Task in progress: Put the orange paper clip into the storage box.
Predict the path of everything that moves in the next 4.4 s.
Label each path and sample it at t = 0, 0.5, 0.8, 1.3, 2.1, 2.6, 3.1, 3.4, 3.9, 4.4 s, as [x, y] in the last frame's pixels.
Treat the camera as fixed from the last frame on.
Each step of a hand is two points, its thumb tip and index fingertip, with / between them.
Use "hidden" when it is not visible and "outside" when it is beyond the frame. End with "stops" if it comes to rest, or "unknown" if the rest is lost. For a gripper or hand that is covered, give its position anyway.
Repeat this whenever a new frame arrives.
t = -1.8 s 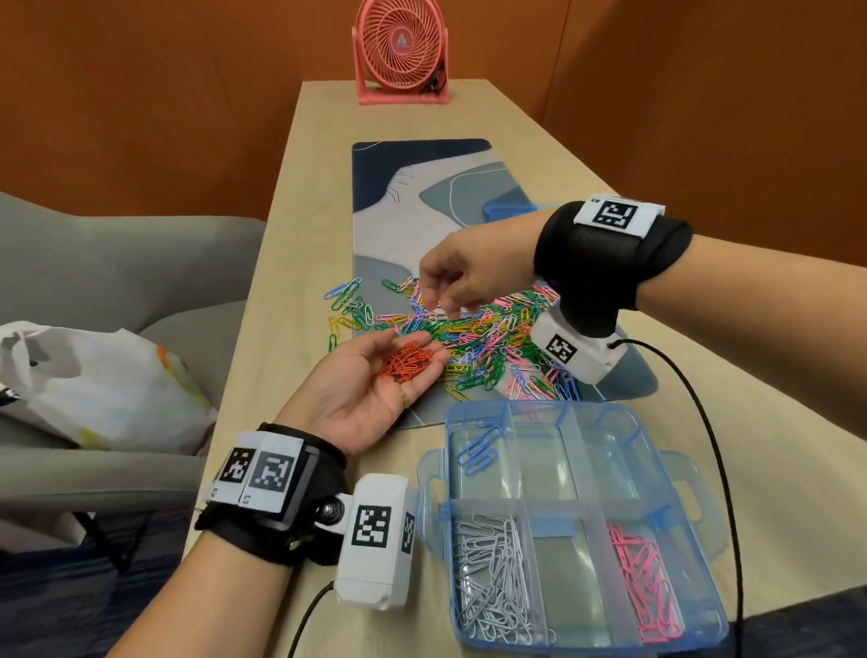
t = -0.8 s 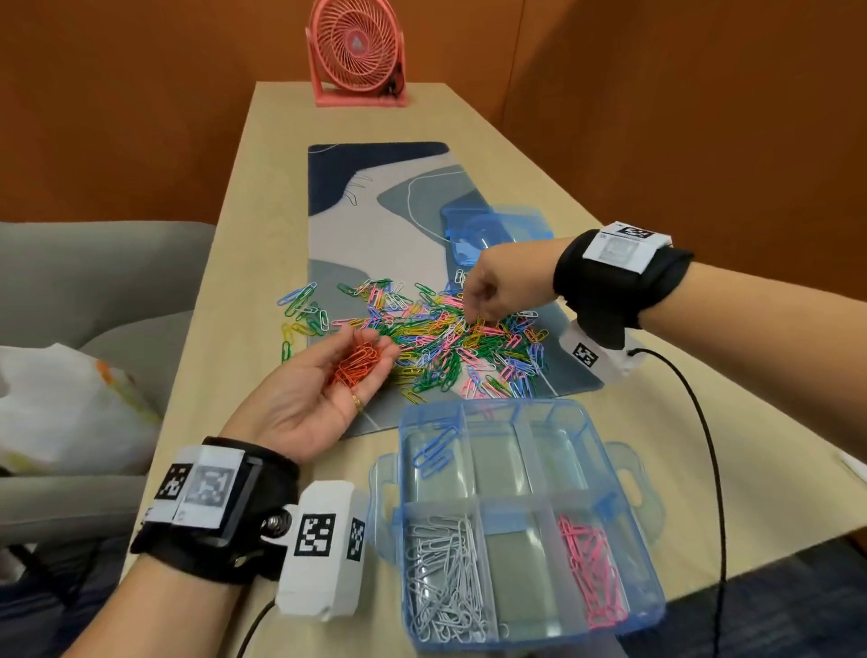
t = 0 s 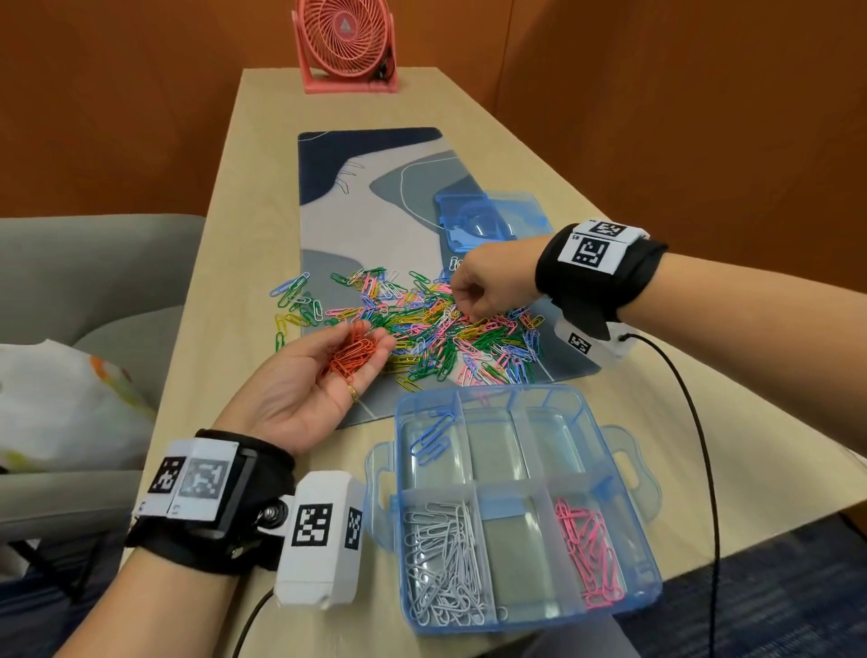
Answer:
orange paper clip: hidden hidden hidden hidden hidden hidden [511, 300] [440, 293] [369, 326] hidden
left hand: [353, 324]/[371, 328] [354, 325]/[373, 327] [353, 325]/[372, 327] [351, 324]/[373, 326] [352, 321]/[374, 323] [354, 322]/[374, 324] [356, 323]/[376, 324] [365, 323]/[383, 328] [356, 324]/[390, 327] [344, 324]/[375, 322]
right hand: [474, 305]/[471, 313] [504, 283]/[490, 291] [543, 284]/[530, 302] [520, 312]/[527, 311] [530, 281]/[517, 299] [513, 311]/[527, 304] [525, 302]/[516, 298] [448, 297]/[433, 296] [379, 308]/[362, 308] [499, 258]/[498, 266]

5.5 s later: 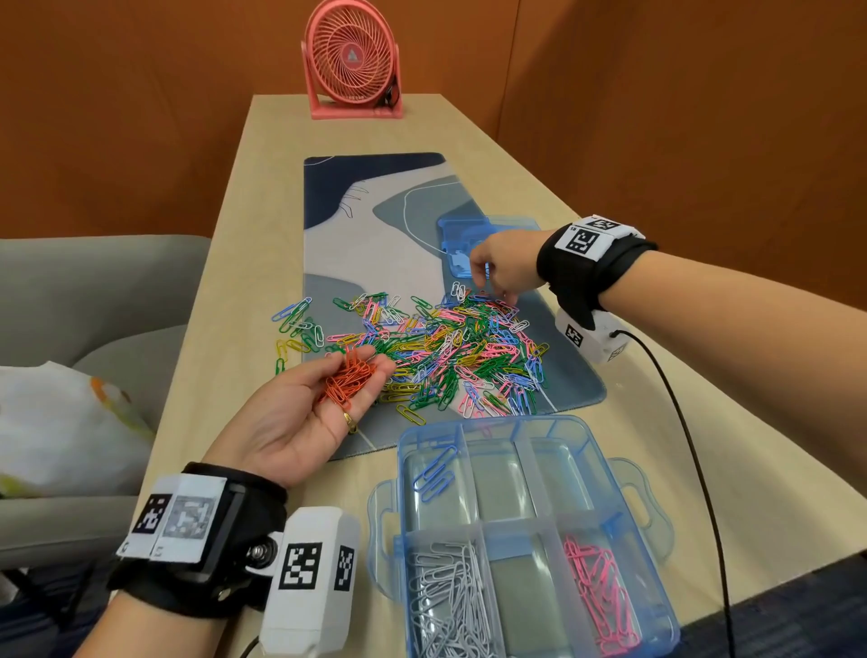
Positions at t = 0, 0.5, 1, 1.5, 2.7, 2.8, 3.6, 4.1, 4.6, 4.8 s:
right hand: [506, 281]/[484, 287] [486, 292]/[477, 291] [482, 295]/[487, 294] [488, 299]/[483, 296] [462, 307]/[466, 305] [463, 304]/[468, 303] [461, 296]/[471, 294] [504, 271]/[508, 284] [470, 288]/[475, 290] [470, 292]/[471, 292]

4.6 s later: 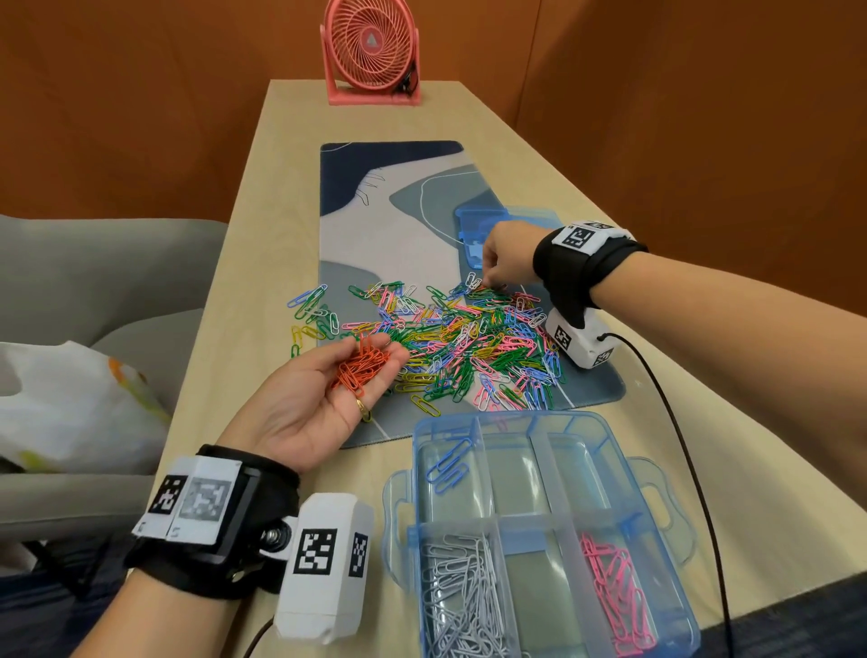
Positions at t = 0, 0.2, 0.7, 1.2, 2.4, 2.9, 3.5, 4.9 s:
orange paper clip: hidden hidden hidden [471, 294] [352, 349] hidden hidden hidden
left hand: [359, 337]/[388, 333] [358, 337]/[389, 336] [359, 337]/[388, 336] [358, 337]/[389, 342] [353, 337]/[390, 330] [354, 335]/[377, 345] [359, 340]/[390, 341] [371, 341]/[398, 352]
right hand: [487, 280]/[492, 282] [487, 284]/[488, 284] [468, 293]/[467, 287] [473, 286]/[487, 286] [359, 334]/[329, 336] [457, 275]/[448, 284] [500, 261]/[483, 269] [446, 293]/[454, 303]

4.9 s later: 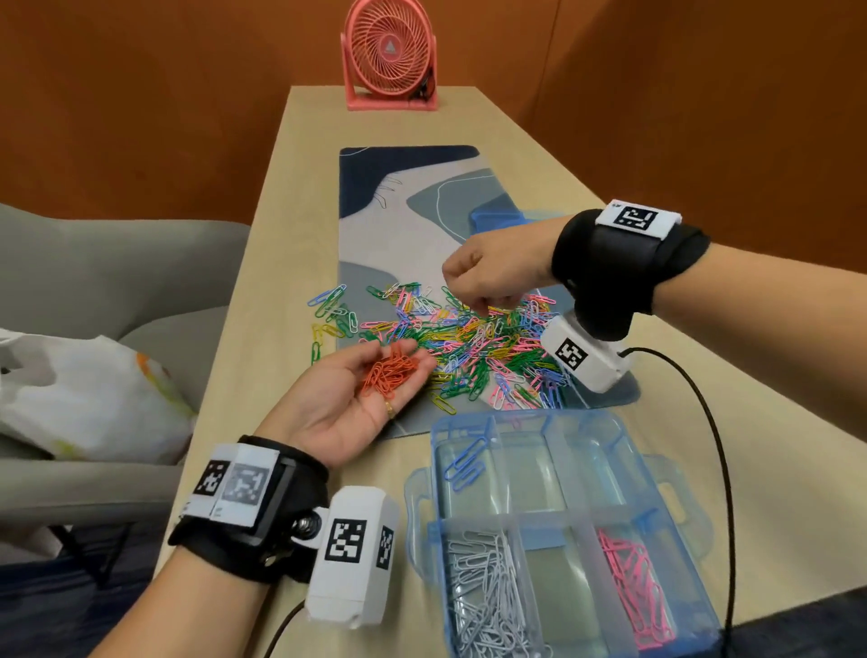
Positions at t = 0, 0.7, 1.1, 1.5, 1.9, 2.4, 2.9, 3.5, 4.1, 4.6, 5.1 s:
orange paper clip: hidden hidden hidden hidden hidden [523, 299] [513, 287] [456, 299] hidden hidden hidden
right hand: [463, 294]/[471, 303] [411, 303]/[383, 313] [540, 280]/[535, 294] [558, 287]/[548, 296] [544, 287]/[543, 297] [516, 296]/[530, 297] [519, 283]/[521, 282] [459, 290]/[453, 298] [457, 279]/[440, 290] [529, 301]/[534, 303] [528, 310]/[532, 312]

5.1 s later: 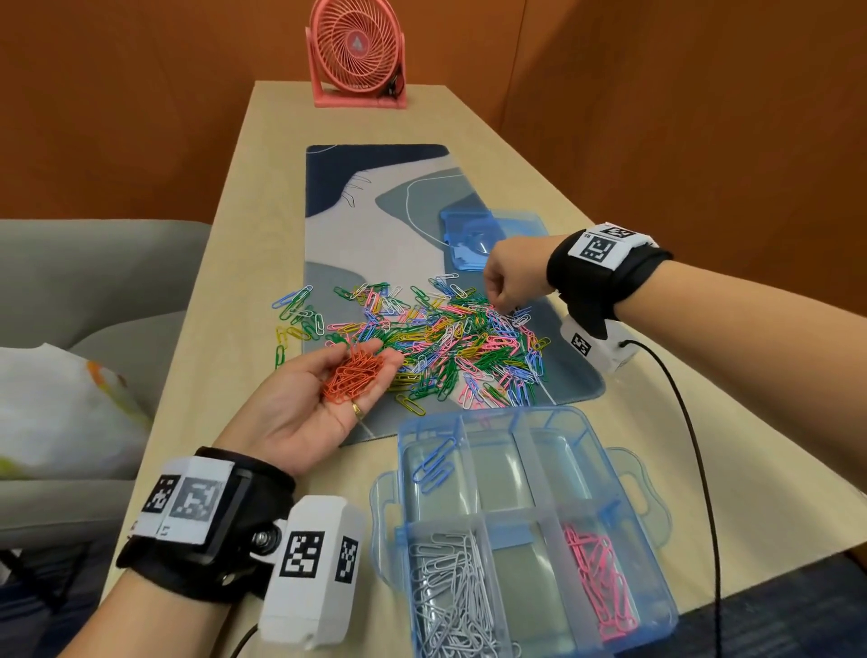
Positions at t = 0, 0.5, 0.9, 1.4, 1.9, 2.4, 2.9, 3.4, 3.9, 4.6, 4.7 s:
bunch of orange paper clips: [352, 376] [347, 374] [354, 377] [357, 378] [333, 368] [316, 364] [327, 366] [332, 365] [332, 367] [349, 373] [348, 372]
orange paper clip: hidden [498, 295] [434, 303] hidden hidden hidden hidden hidden hidden hidden hidden
orange paper clip: hidden hidden hidden hidden hidden hidden hidden hidden [443, 342] [352, 349] hidden
left hand: [352, 343]/[384, 346] [347, 340]/[380, 343] [356, 342]/[387, 347] [358, 345]/[391, 347] [335, 341]/[357, 337] [315, 336]/[340, 330] [328, 336]/[351, 333] [332, 334]/[355, 334] [333, 336]/[358, 336] [348, 343]/[380, 340] [342, 342]/[378, 340]
right hand: [498, 308]/[502, 310] [500, 288]/[503, 295] [432, 298]/[423, 298] [403, 311]/[390, 321] [458, 313]/[447, 316] [448, 321]/[425, 312] [448, 321]/[432, 324] [451, 338]/[453, 338] [449, 342]/[446, 340] [364, 341]/[348, 339] [385, 317]/[368, 323]

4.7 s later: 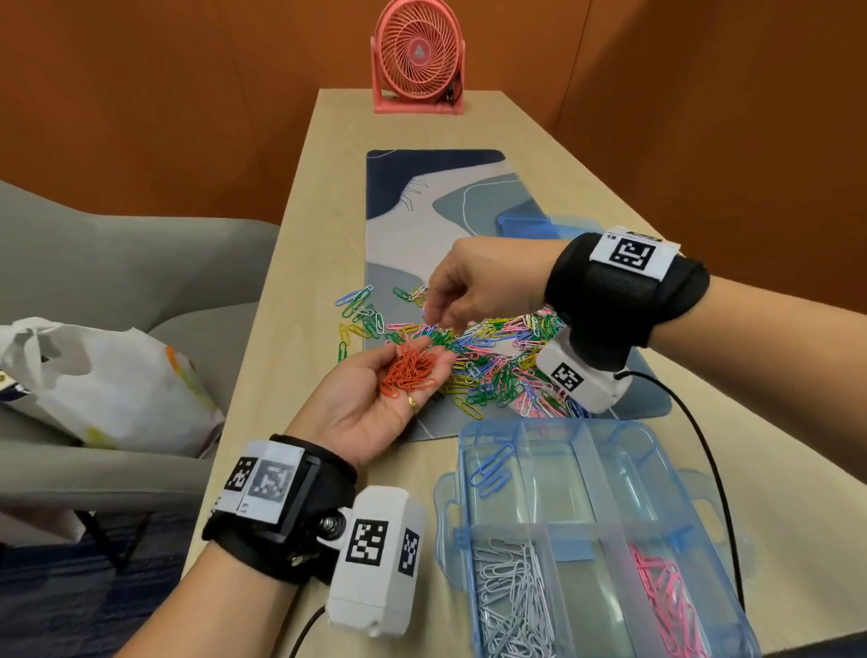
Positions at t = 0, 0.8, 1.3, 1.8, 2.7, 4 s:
bunch of orange paper clips: [408, 372] [371, 358] [373, 361] [375, 361] [377, 363] [387, 367]
left hand: [403, 342]/[439, 342] [369, 332]/[393, 327] [373, 335]/[397, 330] [372, 334]/[398, 330] [376, 333]/[404, 330] [391, 334]/[414, 333]
right hand: [447, 320]/[429, 324] [492, 329]/[486, 327] [533, 365]/[532, 348] [519, 339]/[503, 352] [531, 312]/[507, 316] [556, 359]/[552, 353]

